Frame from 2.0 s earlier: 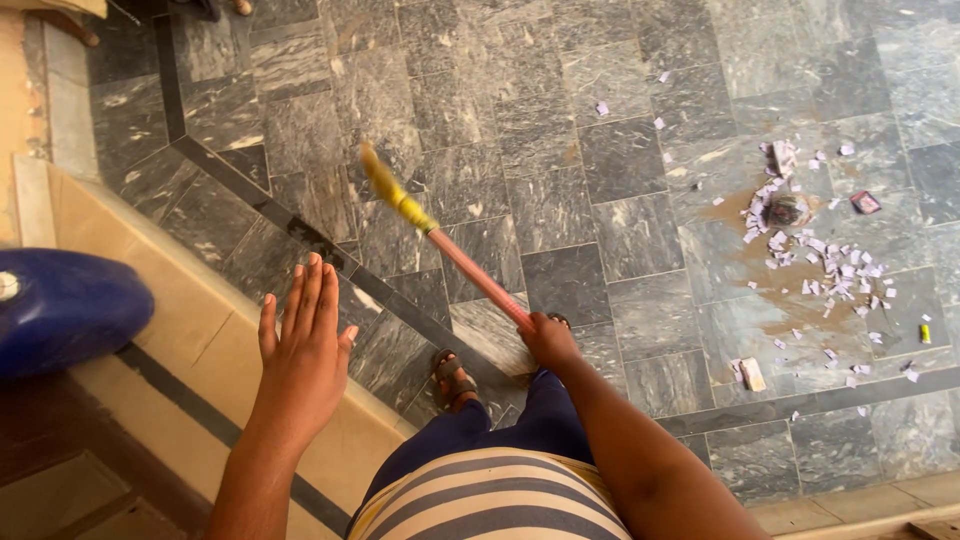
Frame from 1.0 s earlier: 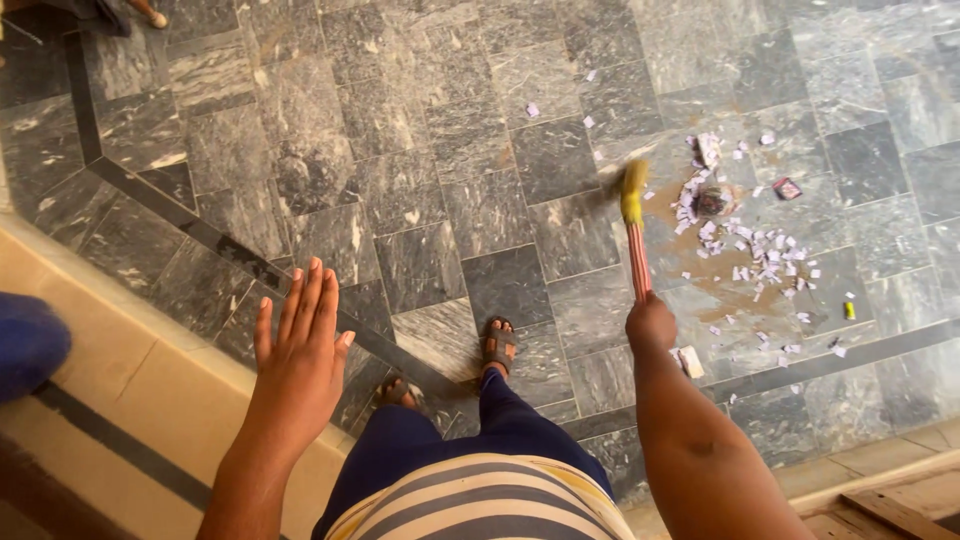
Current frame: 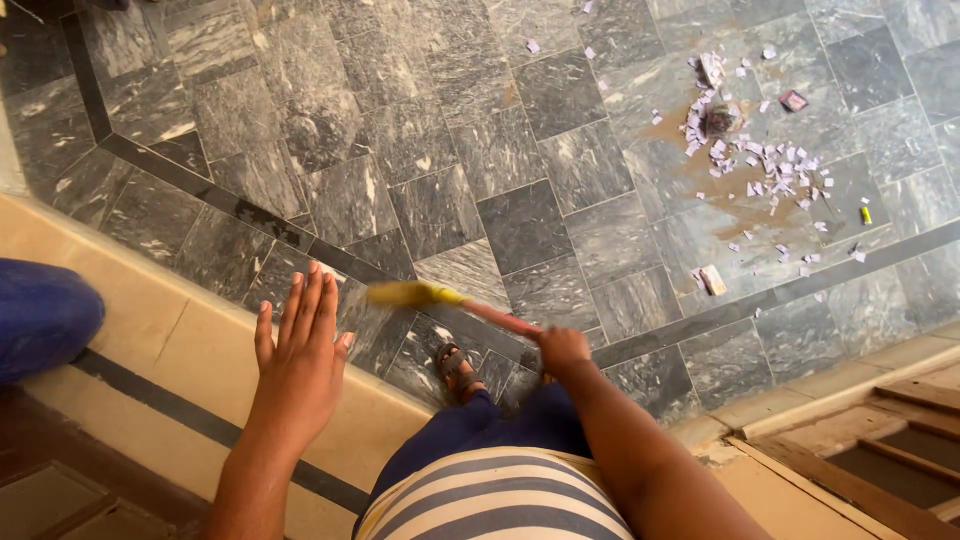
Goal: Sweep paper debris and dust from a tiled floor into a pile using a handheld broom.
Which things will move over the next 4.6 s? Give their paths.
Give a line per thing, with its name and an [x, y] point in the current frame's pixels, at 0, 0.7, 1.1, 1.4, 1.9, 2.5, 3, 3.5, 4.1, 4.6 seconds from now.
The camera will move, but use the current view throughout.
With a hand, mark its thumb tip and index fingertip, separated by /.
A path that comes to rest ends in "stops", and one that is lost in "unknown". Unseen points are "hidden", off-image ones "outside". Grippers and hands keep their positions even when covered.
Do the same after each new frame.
hand broom with red handle and yellow bristles: [468, 306] [638, 246] [681, 334] [723, 274] [509, 251] [383, 253] [393, 205] [535, 107] [538, 92] [315, 80]
left hand: [346, 336]/[326, 276] [507, 354]/[503, 296] [566, 363]/[567, 304] [528, 361]/[525, 305] [394, 299]/[375, 239] [236, 297]/[197, 242] [239, 218]/[202, 160] [292, 107]/[264, 45] [272, 81]/[244, 16] [168, 113]/[129, 50]
right hand: [546, 347]/[536, 338] [677, 347]/[678, 328] [725, 398]/[718, 389] [722, 365]/[735, 357] [583, 317]/[588, 301] [464, 294]/[445, 274] [472, 230]/[467, 227] [570, 155]/[573, 167] [543, 181]/[558, 188] [395, 167]/[414, 172]

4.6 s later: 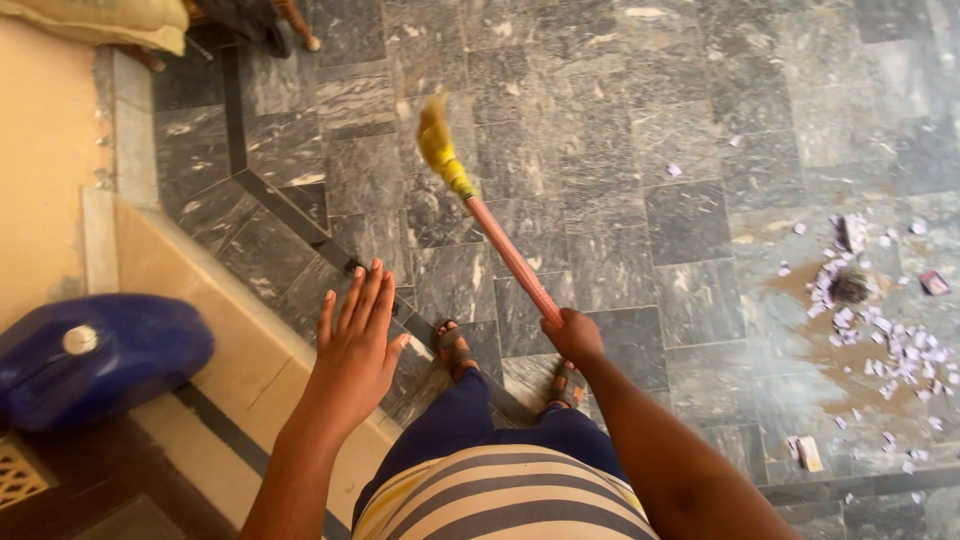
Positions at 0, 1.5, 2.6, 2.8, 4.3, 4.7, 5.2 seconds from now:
hand broom with red handle and yellow bristles: [483, 216] [560, 161] [498, 144] [597, 145] [441, 100] [569, 82] [489, 46]
left hand: [404, 334]/[386, 274] [317, 249]/[297, 187] [340, 189]/[318, 138] [356, 137]/[334, 81] [254, 30]/outside outside outside
right hand: [543, 322]/[557, 324] [575, 272]/[584, 248] [538, 201]/[540, 204] [613, 201]/[619, 195] [482, 159]/[485, 160] [564, 141]/[576, 141] [493, 136]/[515, 146]

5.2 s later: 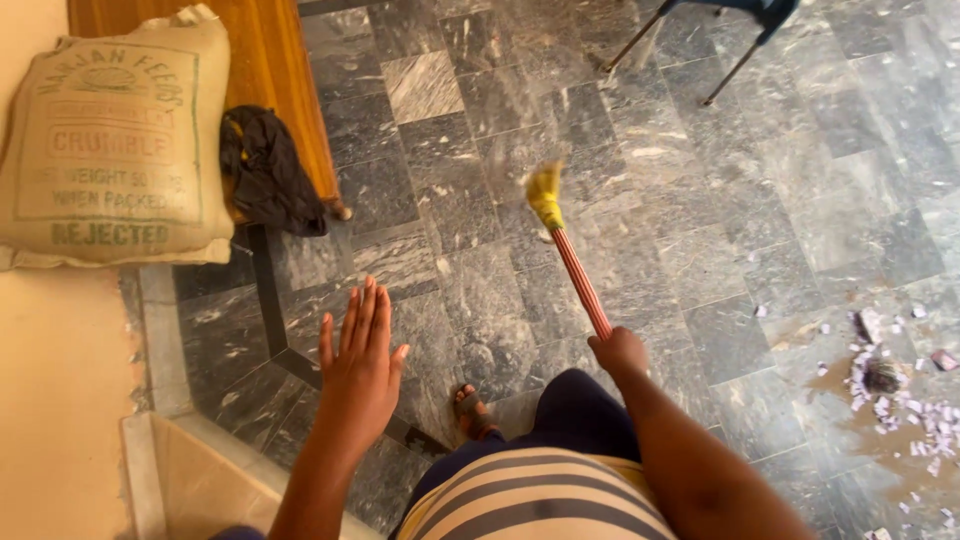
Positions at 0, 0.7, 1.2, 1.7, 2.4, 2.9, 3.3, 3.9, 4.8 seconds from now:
hand broom with red handle and yellow bristles: [569, 252] [394, 285] [525, 213] [607, 167] [410, 244] [545, 198] [623, 169] [460, 265] [528, 239]
left hand: [401, 346]/[379, 289] [378, 341]/[340, 295] [423, 275]/[390, 228] [468, 226]/[440, 175] [422, 306]/[382, 264] [433, 233]/[400, 186] [476, 196]/[453, 141] [452, 241]/[424, 187] [425, 346]/[401, 291]
right hand: [592, 340]/[610, 343] [477, 311]/[453, 292] [574, 257]/[572, 256] [610, 246]/[626, 245] [468, 270]/[460, 260] [604, 234]/[596, 233] [635, 237]/[637, 228] [535, 287]/[514, 275] [589, 338]/[599, 313]

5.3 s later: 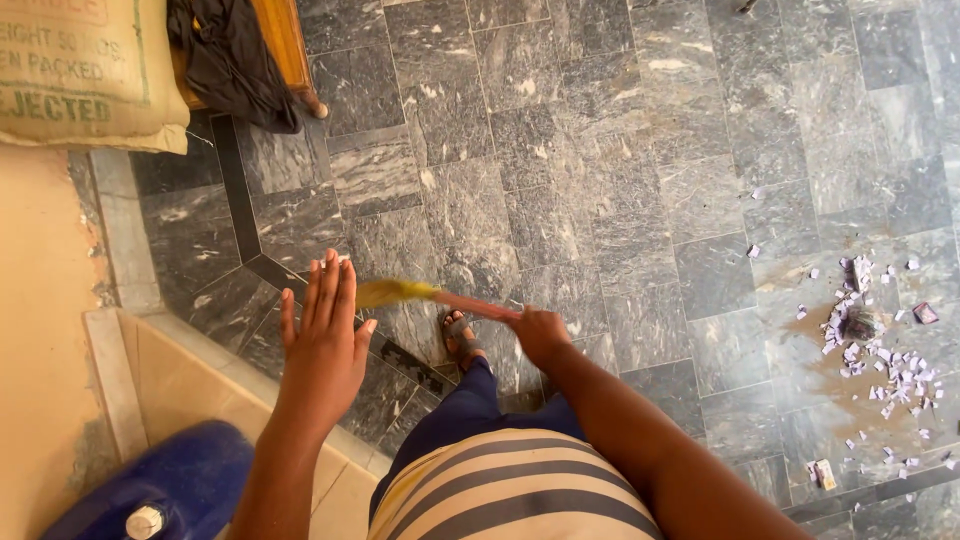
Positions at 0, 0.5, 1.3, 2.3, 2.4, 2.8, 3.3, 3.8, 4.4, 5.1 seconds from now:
hand broom with red handle and yellow bristles: [446, 297] [615, 222] [717, 300] [608, 312] [615, 287] [722, 206] [771, 169] [756, 251] [720, 240] [818, 339]
left hand: [370, 321]/[344, 262] [449, 315]/[433, 255] [654, 381]/[650, 327] [640, 378]/[630, 325] [650, 365]/[642, 313] [732, 295]/[724, 237] [771, 264]/[776, 204] [741, 299]/[750, 239] [743, 351]/[759, 293] [837, 444]/[858, 393]
right hand: [523, 330]/[508, 317] [630, 303]/[635, 288] [761, 355]/[754, 355] [693, 348]/[675, 332] [695, 327]/[685, 320] [772, 258]/[762, 251] [786, 269]/[788, 250] [796, 313]/[790, 318] [748, 348]/[746, 323] [841, 400]/[833, 393]

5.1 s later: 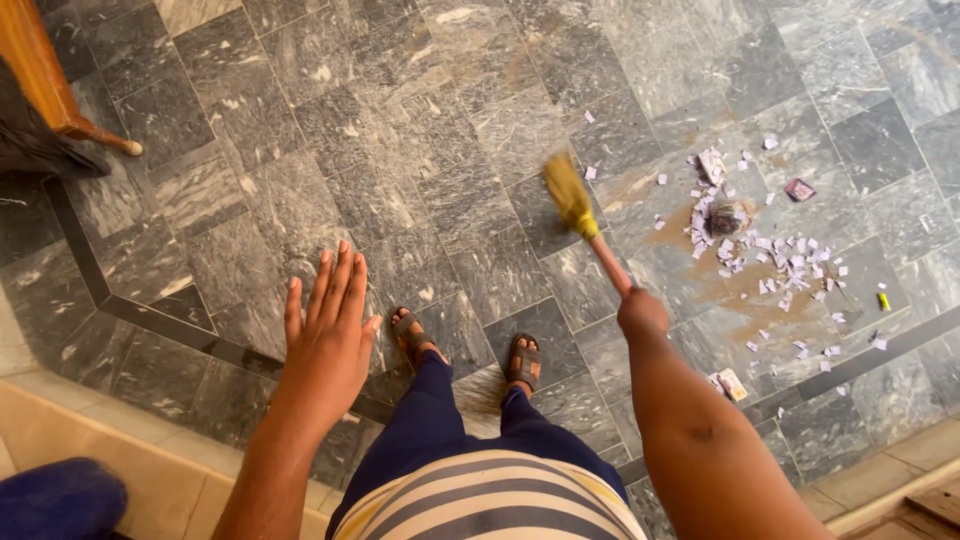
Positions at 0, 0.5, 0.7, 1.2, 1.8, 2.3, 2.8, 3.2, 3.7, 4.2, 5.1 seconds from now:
hand broom with red handle and yellow bristles: [595, 240] [554, 242] [570, 270] [620, 205] [410, 143] [269, 109] [151, 71] [83, 107] [150, 13] [47, 37] outside
left hand: [372, 318]/[358, 257] [456, 312]/[440, 249] [460, 307]/[446, 243] [395, 261]/[374, 194] [150, 253]/[85, 193] [50, 238]/outside outside outside outside outside outside
right hand: [626, 297]/[627, 293] [613, 324]/[606, 303] [637, 330]/[629, 319] [622, 275]/[635, 283] [462, 200]/[465, 209] [336, 150]/[348, 156] [228, 97]/[239, 105] [162, 115]/[167, 109] [192, 63]/[208, 56] [135, 54]/[139, 47] outside

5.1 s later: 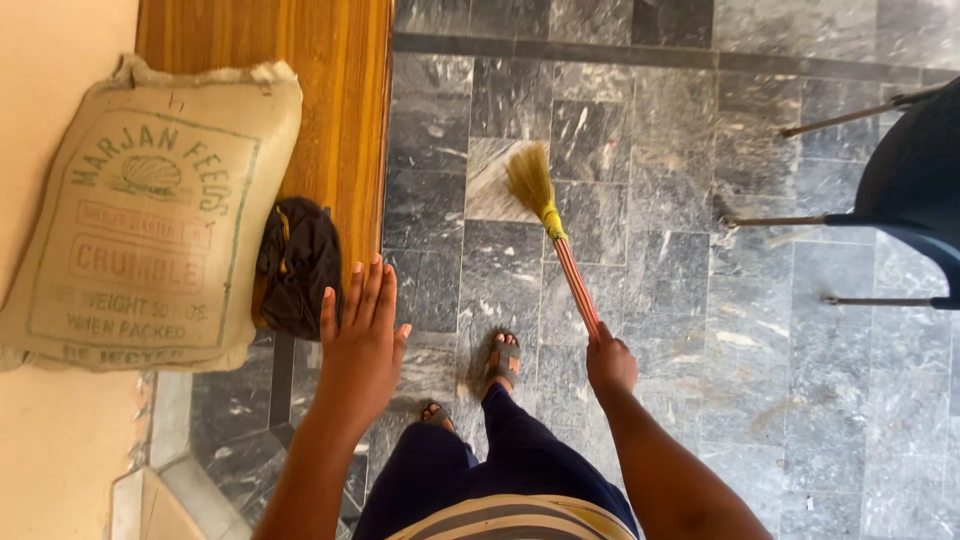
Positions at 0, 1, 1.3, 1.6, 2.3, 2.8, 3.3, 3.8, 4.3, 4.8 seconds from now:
hand broom with red handle and yellow bristles: [561, 246] [429, 202] [522, 166] [522, 129] [401, 195] [487, 70] [415, 104] outside outside outside
left hand: [406, 325]/[386, 266] [335, 224]/[320, 168] [329, 195]/[315, 138] [341, 170]/[329, 106] [313, 182]/[305, 127] [312, 131]/[297, 71] [346, 65]/[332, 4] outside outside outside
right hand: [592, 339]/[600, 321] [491, 251]/[492, 247] [551, 243]/[554, 241] [534, 235]/[550, 219] [458, 228]/[465, 220] [502, 146]/[515, 148] [482, 154]/[487, 145] [491, 42]/[499, 41] [556, 34]/[567, 43] outside

